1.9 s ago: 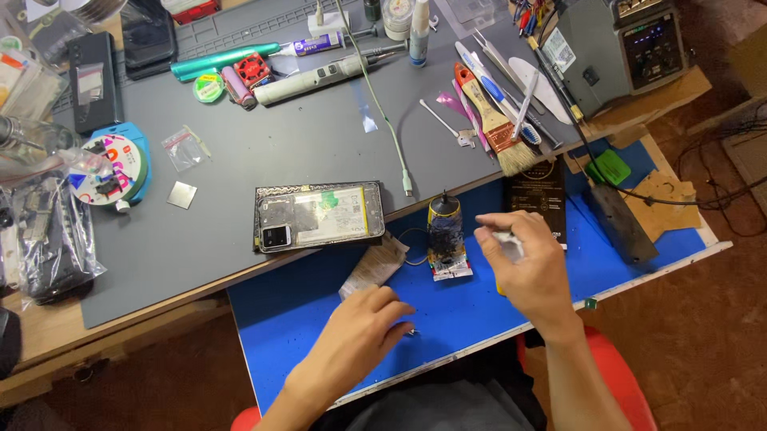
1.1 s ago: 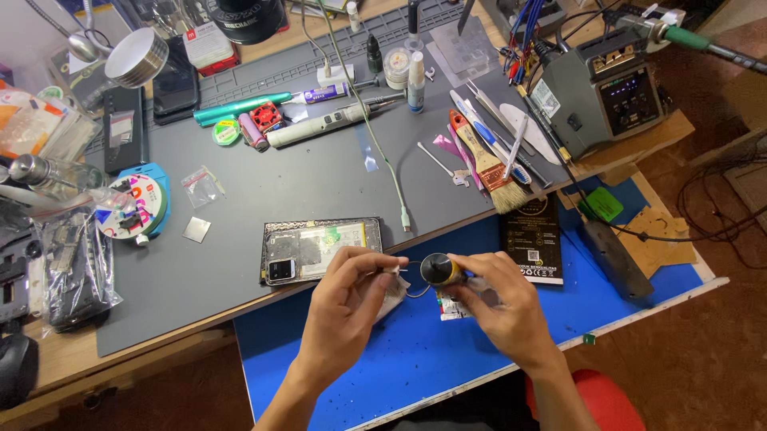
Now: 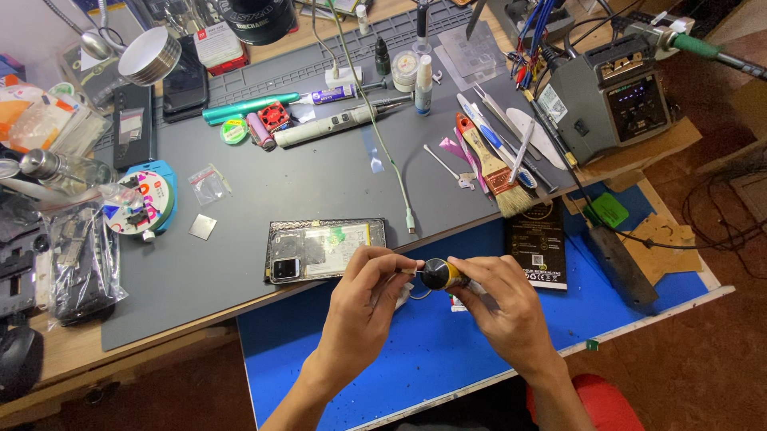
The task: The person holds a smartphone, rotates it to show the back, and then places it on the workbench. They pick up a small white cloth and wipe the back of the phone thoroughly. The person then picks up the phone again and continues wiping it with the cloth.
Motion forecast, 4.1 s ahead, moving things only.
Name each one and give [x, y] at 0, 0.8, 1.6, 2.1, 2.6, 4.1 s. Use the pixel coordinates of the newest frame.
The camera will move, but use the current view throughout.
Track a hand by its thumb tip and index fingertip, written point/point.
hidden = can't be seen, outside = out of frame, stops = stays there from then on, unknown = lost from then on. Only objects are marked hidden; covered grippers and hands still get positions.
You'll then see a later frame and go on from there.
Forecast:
small white cloth: [477, 290] [497, 280] [387, 257] [374, 253] [363, 242] [311, 240]
black and yellow glue tube: [445, 278] [462, 281] [473, 256] stops
small glue cap with pin: [417, 269] [437, 241] [468, 216] stops
left hand: [404, 276]/[415, 263] [399, 285]/[409, 247] [259, 276]/[275, 259] [236, 290]/[226, 315] [206, 316]/[234, 352] [323, 265]/[285, 231]
right hand: [453, 293]/[452, 258] [469, 279]/[462, 246] [392, 256]/[380, 239] [380, 250]/[369, 235] [369, 243]/[359, 224] [316, 235]/[316, 238]

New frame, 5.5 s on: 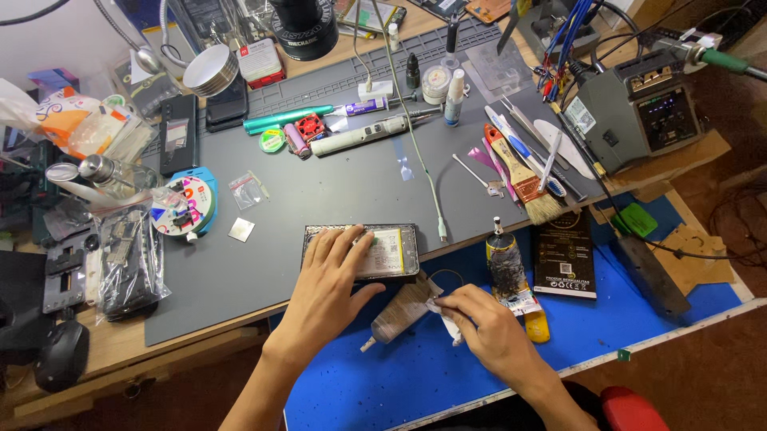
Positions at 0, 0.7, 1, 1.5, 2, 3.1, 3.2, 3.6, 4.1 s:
smartphone: [360, 253] [362, 269] [357, 267] [356, 263] [355, 260] [367, 319] [364, 322] [356, 325] [355, 332]
small white cloth: [447, 316] [457, 314] [457, 291] [421, 272] [434, 318] [400, 266] [393, 269] [372, 336] [382, 285]
left hand: [382, 286]/[371, 236] [359, 273]/[376, 248] [365, 273]/[379, 252] [362, 266]/[381, 251] [361, 262]/[377, 248] [371, 302]/[368, 260] [368, 305]/[367, 254] [358, 312]/[362, 263] [355, 313]/[355, 259]
right hand: [445, 313]/[436, 304] [455, 307]/[445, 293] [458, 283]/[448, 265] [425, 277]/[408, 259] [436, 319]/[419, 304] [407, 275]/[398, 261] [397, 286]/[385, 274] [390, 343]/[368, 332] [388, 299]/[376, 287]

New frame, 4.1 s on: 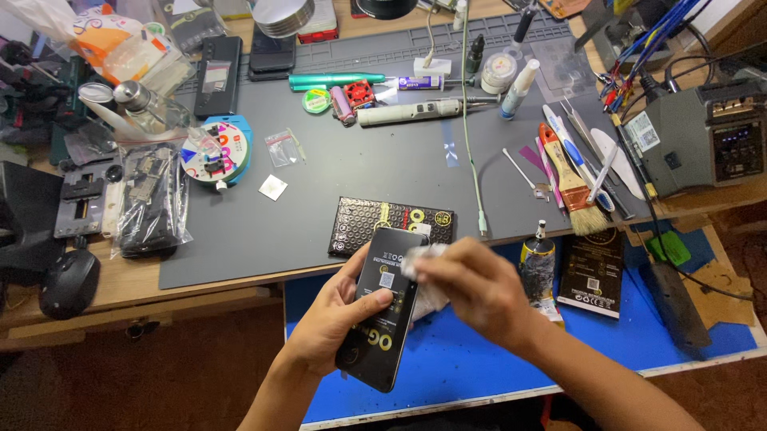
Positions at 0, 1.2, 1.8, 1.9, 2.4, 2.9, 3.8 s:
smartphone: [382, 309] [349, 248] [344, 252] [348, 253] [322, 255] [394, 265] [389, 310]
small white cloth: [422, 266] [398, 308] [413, 287] [399, 306] [430, 303] [489, 282] [413, 329]
left hand: [388, 290]/[388, 236] [381, 269]/[345, 215] [379, 275]/[341, 218] [378, 275]/[344, 219] [357, 272]/[318, 218] [273, 277]/[362, 263] [401, 291]/[403, 243]
right hand: [424, 281]/[416, 267] [411, 287]/[408, 277] [411, 284]/[411, 275] [405, 296]/[405, 285] [439, 275]/[419, 275] [471, 238]/[457, 258] [431, 314]/[411, 303]

